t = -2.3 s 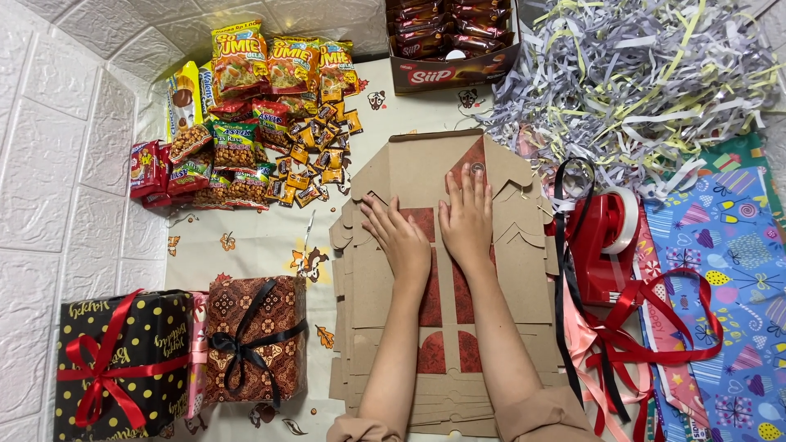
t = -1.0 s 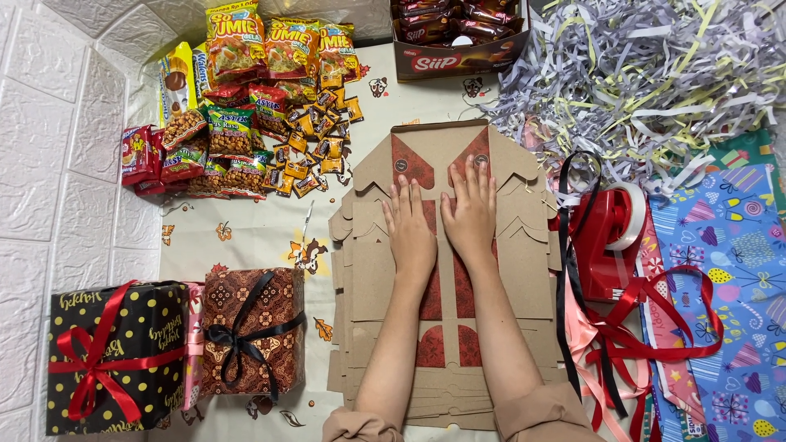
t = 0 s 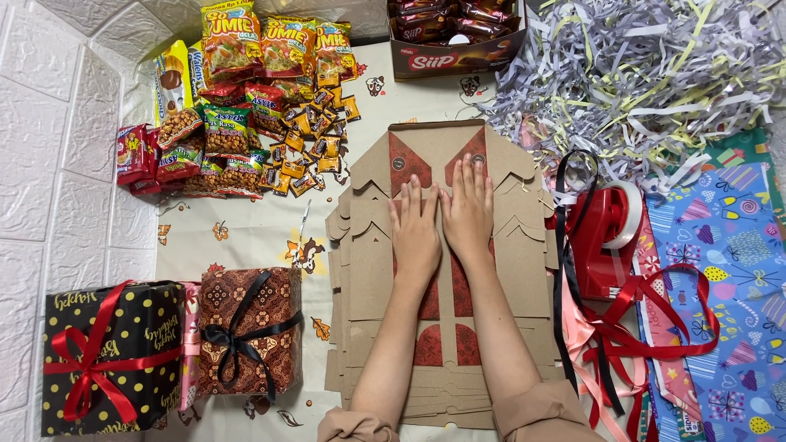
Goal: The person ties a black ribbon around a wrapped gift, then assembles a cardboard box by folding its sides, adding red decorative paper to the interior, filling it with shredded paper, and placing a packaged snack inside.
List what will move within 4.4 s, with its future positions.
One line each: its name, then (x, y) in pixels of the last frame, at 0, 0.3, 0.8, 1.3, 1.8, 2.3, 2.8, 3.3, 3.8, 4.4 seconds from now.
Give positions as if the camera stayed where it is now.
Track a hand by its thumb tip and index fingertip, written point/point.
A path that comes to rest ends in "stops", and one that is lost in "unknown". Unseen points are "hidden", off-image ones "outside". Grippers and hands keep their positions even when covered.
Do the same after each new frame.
cardboard box with red patterned flaps: (442, 244) (443, 243) (441, 241) (441, 242) (439, 242) (442, 245) (442, 248) (443, 260) (443, 256) (445, 252)
left hand: (426, 223)/(434, 183) (437, 225)/(442, 188) (437, 225)/(441, 186) (435, 226)/(438, 191) (430, 221)/(426, 194) (432, 220)/(433, 194) (439, 216)/(439, 192) (434, 284)/(423, 257) stops
right hand: (442, 191)/(456, 162) (449, 179)/(458, 151) (460, 151)/(433, 127) (438, 165)/(415, 131) (425, 162)/(408, 137) (444, 184)/(460, 155) (446, 294)/(454, 265) stops

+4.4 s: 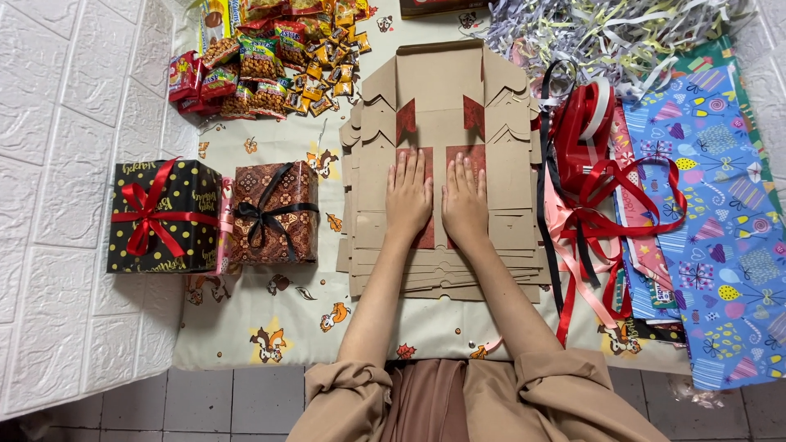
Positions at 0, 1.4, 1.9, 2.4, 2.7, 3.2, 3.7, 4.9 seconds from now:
cardboard box with red patterned flaps: (441, 151) (430, 147) (442, 149) (436, 138) (431, 134) (435, 154) (438, 163) (438, 164)
left hand: (432, 180)/(423, 153) (382, 151)/(391, 145) (409, 123)/(393, 119) (396, 109)/(378, 94) (391, 112)/(371, 84) (397, 113)/(385, 104) (401, 116)/(387, 102) (442, 129)/(423, 104)
right hand: (444, 188)/(450, 163) (442, 184)/(445, 164) (472, 111)/(490, 95) (478, 115)/(499, 89) (470, 106)/(487, 71) (481, 113)/(482, 101) (468, 110)/(476, 91) (444, 122)/(442, 101)

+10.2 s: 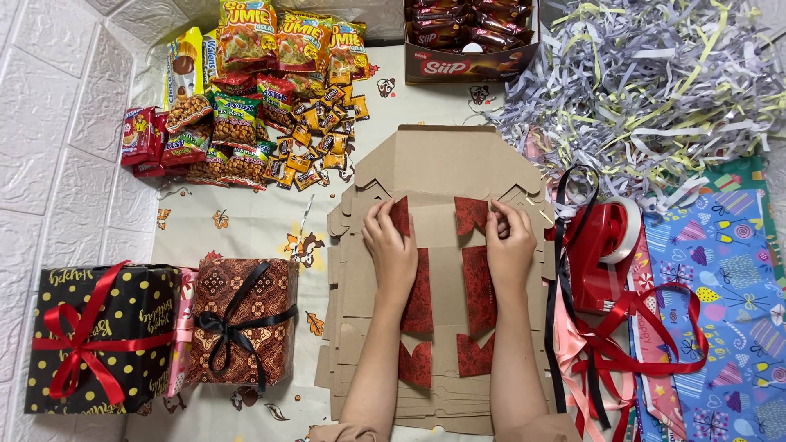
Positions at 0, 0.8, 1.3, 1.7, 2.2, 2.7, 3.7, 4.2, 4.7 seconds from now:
cardboard box with red patterned flaps: (446, 273) (447, 263) (443, 255) (440, 249) (440, 256) (445, 259) (433, 287) (436, 274) (435, 272)
left hand: (408, 221)/(393, 201) (420, 245)/(399, 217) (446, 231)/(441, 197) (447, 235)/(446, 203) (446, 235)/(447, 205) (436, 230)/(435, 202) (365, 293)/(381, 282) (362, 288)/(369, 280) (372, 294)/(378, 291)
right hand: (490, 216)/(492, 202) (502, 214)/(503, 196) (464, 217)/(479, 184) (450, 225)/(466, 194) (448, 272)/(456, 243) (449, 319)/(458, 290) (382, 374)/(393, 324) (393, 392)/(439, 331) (389, 357)/(389, 330)

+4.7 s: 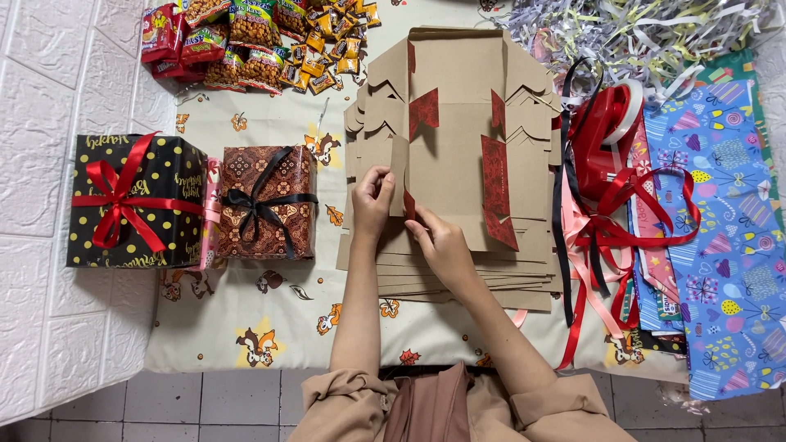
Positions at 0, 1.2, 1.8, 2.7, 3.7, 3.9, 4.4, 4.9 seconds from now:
cardboard box with red patterned flaps: (451, 145) (454, 138) (460, 137) (464, 132) (461, 139) (459, 136) (471, 136) (466, 129)
left hand: (390, 174)/(395, 174) (415, 179)/(406, 157) (406, 179)/(402, 154) (407, 178)/(404, 154) (404, 179)/(404, 158) (400, 179)/(402, 160) (405, 180)/(409, 161) (413, 184)/(403, 148)
right hand: (408, 222)/(408, 201) (442, 185)/(439, 172) (523, 180)/(519, 173) (543, 184)/(553, 157) (464, 108)/(465, 97) (430, 100)/(435, 95) (416, 141)/(421, 136) (416, 157)/(418, 152)

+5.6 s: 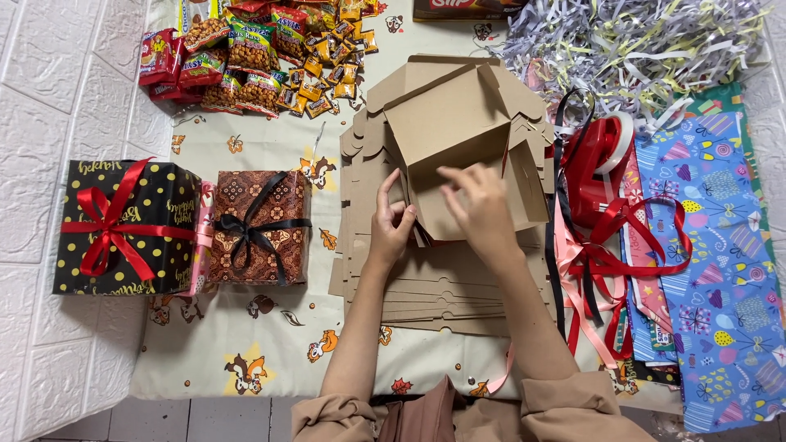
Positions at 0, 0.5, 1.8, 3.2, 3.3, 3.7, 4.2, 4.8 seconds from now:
cardboard box with red patterned flaps: (457, 162) (464, 165) (465, 168) (456, 182) stops
left hand: (409, 208)/(395, 173) (414, 207)/(406, 172) (416, 208)/(407, 172) (409, 211)/(418, 185) (408, 212)/(419, 186) (408, 212)/(417, 183) (409, 211)/(416, 180) (406, 209)/(413, 186)
right hand: (448, 188)/(445, 174) (538, 159)/(549, 158) (530, 177)/(536, 179) (514, 194)/(510, 169) (515, 194)/(512, 167) stops

